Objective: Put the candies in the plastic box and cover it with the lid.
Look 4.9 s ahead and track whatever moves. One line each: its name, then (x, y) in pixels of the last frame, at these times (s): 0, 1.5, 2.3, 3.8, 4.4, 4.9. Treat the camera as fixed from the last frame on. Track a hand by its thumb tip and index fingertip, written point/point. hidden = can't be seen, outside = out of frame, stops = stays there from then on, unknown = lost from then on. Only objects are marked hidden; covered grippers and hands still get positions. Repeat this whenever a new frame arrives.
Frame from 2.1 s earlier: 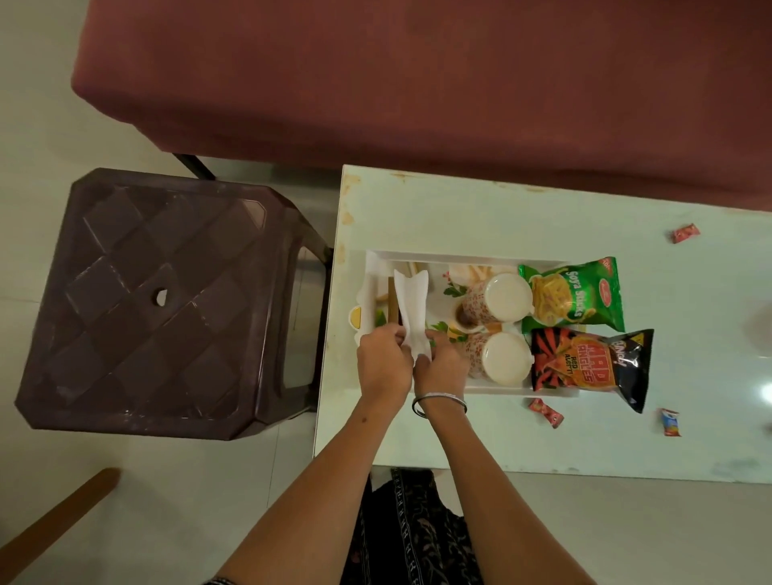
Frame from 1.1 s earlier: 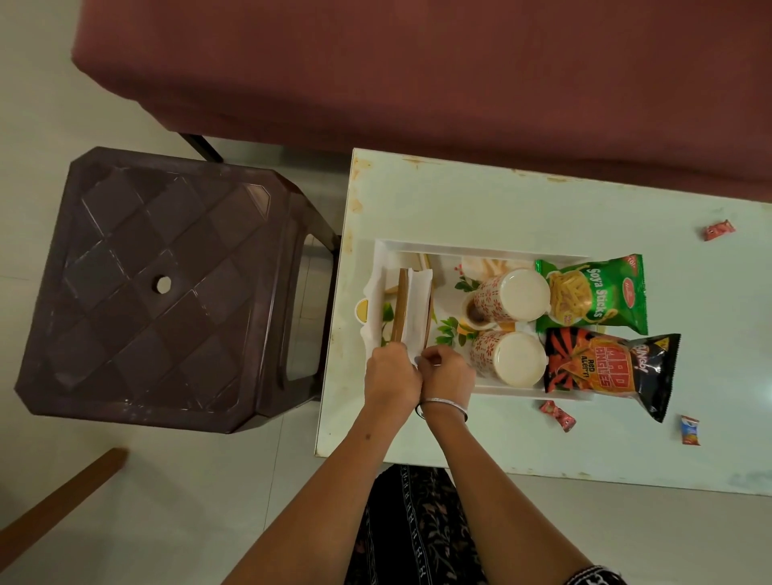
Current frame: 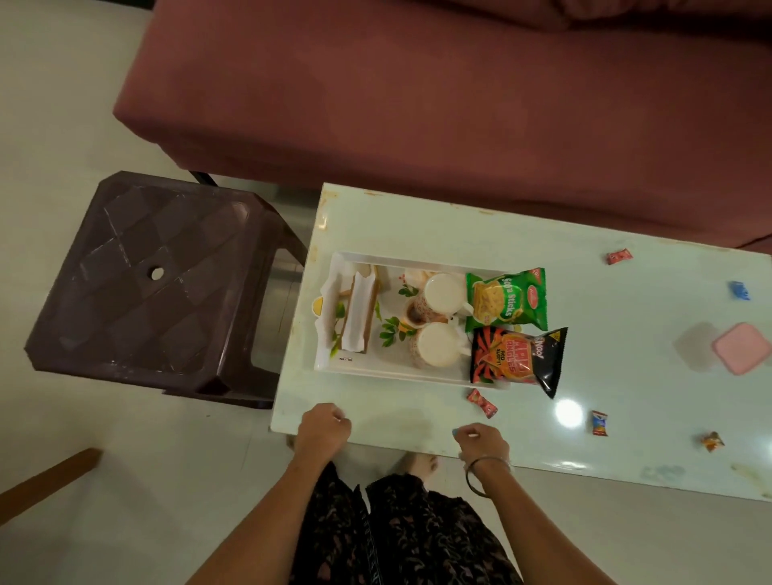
white serving tray with mugs and snacks: (414, 321) (419, 321) (423, 325) (538, 335) (528, 329) (530, 328)
left hand: (343, 420)/(346, 417) (317, 310)/(306, 306) (324, 321)/(321, 311) (420, 329)/(432, 320) (425, 318)/(440, 315) (426, 318)/(437, 313)
right hand: (454, 429)/(452, 435) (526, 332)/(515, 334) (545, 340)/(530, 337) (659, 356)/(644, 354) (641, 351)/(626, 348) (641, 351)/(635, 350)

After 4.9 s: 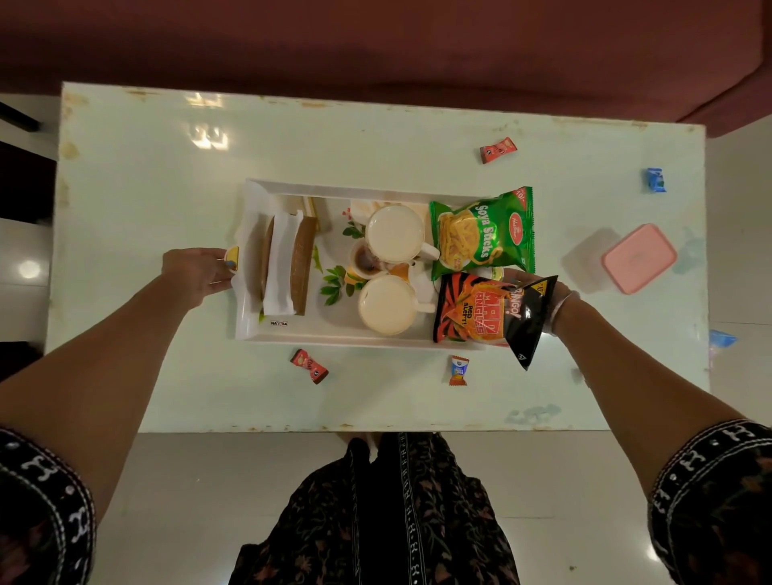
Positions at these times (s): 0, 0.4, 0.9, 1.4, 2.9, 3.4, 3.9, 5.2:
clear plastic box: (631, 262) (631, 262) (631, 262) (631, 258) (558, 319) (558, 307) (559, 291) (559, 291)
pink plastic lid: (639, 258) (639, 258) (639, 258) (641, 254) (658, 295) stops
orange wrapped candy: (592, 374) (592, 374) (592, 374) (592, 374) (592, 374) (592, 374) (592, 374) (504, 376)
blue, white and orange wrapped candy: (458, 370) (458, 370) (458, 370) (458, 370) (458, 370) (458, 370) (458, 370) (332, 353)
left hand: (213, 269)/(231, 261) (219, 217)/(220, 203) (456, 285)/(462, 257) (605, 304)/(609, 282) (566, 308)/(582, 319) (558, 321)/(579, 338) (494, 371)/(480, 373) (333, 355)/(330, 365)
right hand: (512, 277)/(502, 277) (579, 265)/(572, 264) (634, 273)/(630, 277) (619, 273)/(667, 260) (638, 314)/(683, 297) (609, 316)/(603, 310) (606, 350)/(619, 350) (512, 377)/(502, 371)

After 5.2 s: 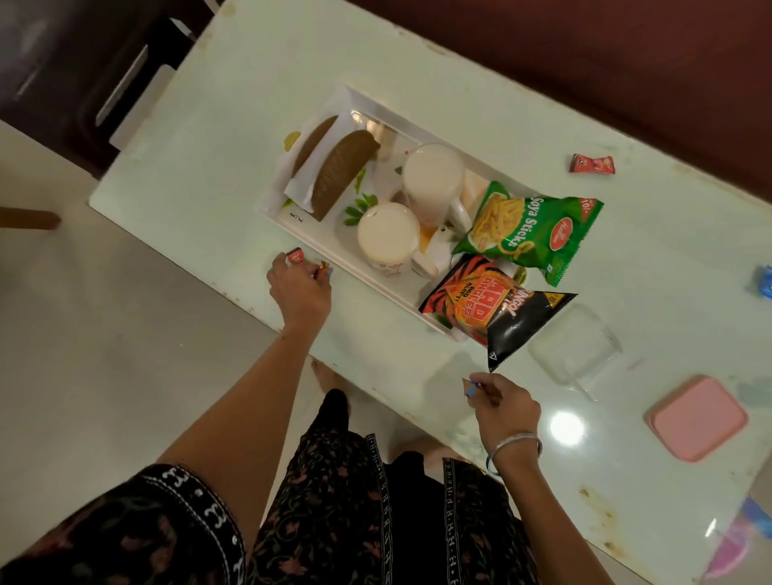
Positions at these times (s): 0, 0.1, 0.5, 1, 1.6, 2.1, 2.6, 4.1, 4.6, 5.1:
orange wrapped candy: (470, 386) (472, 387) (496, 387) (624, 386) (635, 330) stops
blue, white and orange wrapped candy: (324, 268) (325, 265) (405, 352) (627, 366) hidden hidden (658, 337) hidden hidden hidden
red wrapped candy: (296, 257) (305, 257) (412, 302) (584, 374) hidden hidden (602, 367) stops
blue wrapped candy: (765, 282) (765, 282) (765, 282) (765, 282) (765, 282) (765, 282) (700, 288) (720, 322) (631, 349) (621, 342)
red wrapped candy: (592, 164) (592, 164) (592, 164) (592, 164) (592, 164) (592, 164) (592, 164) (650, 350) (629, 360) (624, 364)
left hand: (323, 268)/(317, 278) (323, 267)/(320, 279) (409, 358)/(403, 352) (627, 371)/(625, 363) (642, 340)/(634, 337) (671, 327)/(683, 326) (717, 225)/(718, 215) (639, 334)/(652, 331) (622, 341)/(618, 335) (599, 346)/(613, 330)
right hand: (476, 389)/(470, 378) (478, 392)/(471, 381) (496, 389)/(498, 381) (635, 393)/(641, 380) (664, 377)/(660, 353) (696, 293)/(760, 263) (687, 309)/(695, 285) (725, 321)/(729, 314) (664, 362)/(665, 353) (662, 363)/(679, 350)

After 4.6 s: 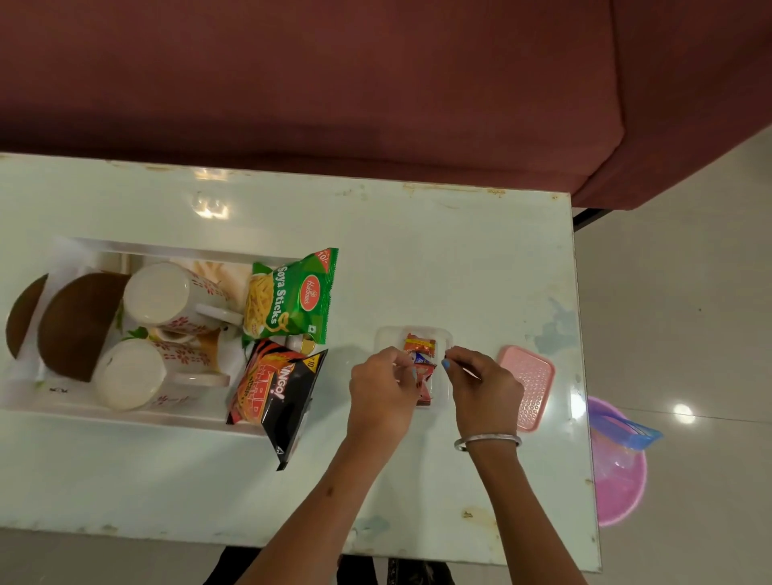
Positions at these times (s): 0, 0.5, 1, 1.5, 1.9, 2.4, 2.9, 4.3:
clear plastic box: (417, 365) (417, 365) (417, 365) (417, 365) (417, 365) (417, 366) (421, 366) (396, 376)
pink plastic lid: (526, 387) (526, 387) (514, 378) (446, 365) (420, 357) (419, 364) (422, 364) (399, 374)
left hand: (408, 361)/(408, 355) (388, 377)/(393, 357) (390, 389)/(386, 359) (377, 392)/(384, 365) (381, 391)/(385, 362) (416, 406)/(385, 323) (414, 409)/(395, 316) (385, 434)/(360, 378)
right hand: (450, 362)/(449, 353) (448, 364)/(453, 346) (477, 385)/(527, 361) (411, 381)/(473, 348) (386, 376)/(440, 341) (424, 397)/(449, 317) (441, 411)/(440, 313) (423, 388)/(425, 381)

